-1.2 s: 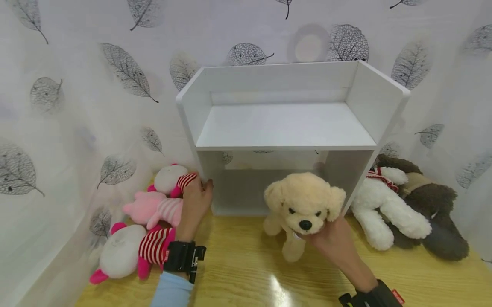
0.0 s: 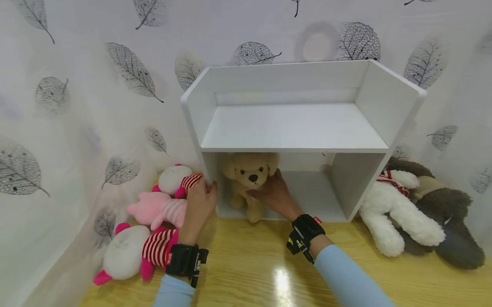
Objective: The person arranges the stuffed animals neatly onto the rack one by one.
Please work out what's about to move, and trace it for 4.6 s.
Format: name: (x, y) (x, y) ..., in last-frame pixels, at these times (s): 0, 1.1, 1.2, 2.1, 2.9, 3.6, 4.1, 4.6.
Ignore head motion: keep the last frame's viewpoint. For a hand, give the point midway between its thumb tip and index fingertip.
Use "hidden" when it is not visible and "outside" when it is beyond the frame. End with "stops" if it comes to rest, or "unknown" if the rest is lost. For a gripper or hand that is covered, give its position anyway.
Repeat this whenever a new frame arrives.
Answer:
right hand: (255, 176) (247, 175) (249, 177) (291, 214) (374, 207) (397, 180) unknown

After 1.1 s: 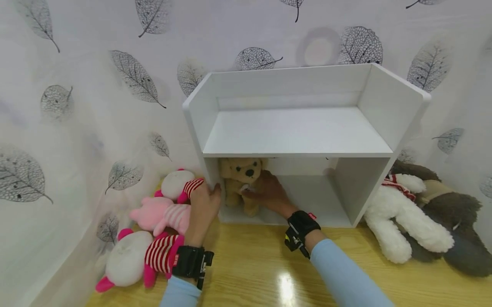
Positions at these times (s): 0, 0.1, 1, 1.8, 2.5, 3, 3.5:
right hand: (249, 180) (252, 181) (294, 219) (379, 212) (402, 184) unknown

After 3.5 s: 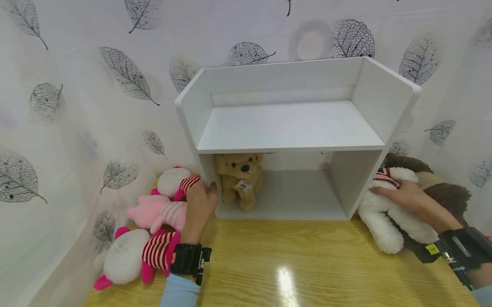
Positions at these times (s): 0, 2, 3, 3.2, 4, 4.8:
white teddy bear in striped sweater: (388, 200) (399, 248) (356, 233) (358, 237) (361, 256) (368, 264)
right hand: (386, 183) (421, 272) (368, 250) (366, 241) (363, 256) (363, 256)

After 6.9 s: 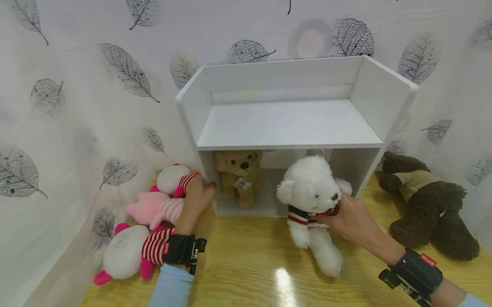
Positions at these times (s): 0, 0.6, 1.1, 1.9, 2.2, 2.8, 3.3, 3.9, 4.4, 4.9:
white teddy bear in striped sweater: (314, 209) (300, 189) (292, 181) (280, 175) stops
right hand: (316, 203) (303, 183) (298, 173) (284, 163) (282, 162) (284, 177) (277, 189) (273, 186) (275, 186) (278, 195)

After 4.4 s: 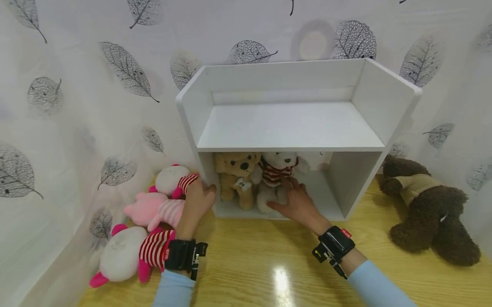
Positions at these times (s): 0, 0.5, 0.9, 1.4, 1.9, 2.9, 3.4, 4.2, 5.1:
right hand: (275, 188) (278, 197) (281, 209) (288, 219) (305, 220) (351, 219) (373, 216) (415, 208) (435, 214)

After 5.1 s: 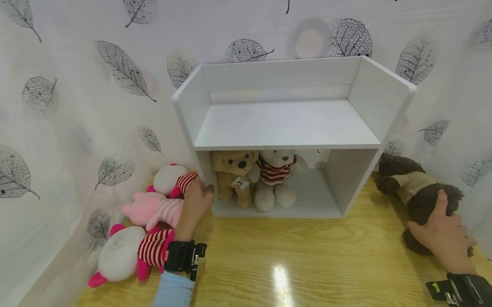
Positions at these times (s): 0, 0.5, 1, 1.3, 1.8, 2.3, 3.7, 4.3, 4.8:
dark brown teddy bear in tan shirt: (424, 196) (421, 196) (417, 196) (416, 199) (416, 198) (412, 204) (416, 203) (417, 205) (421, 206)

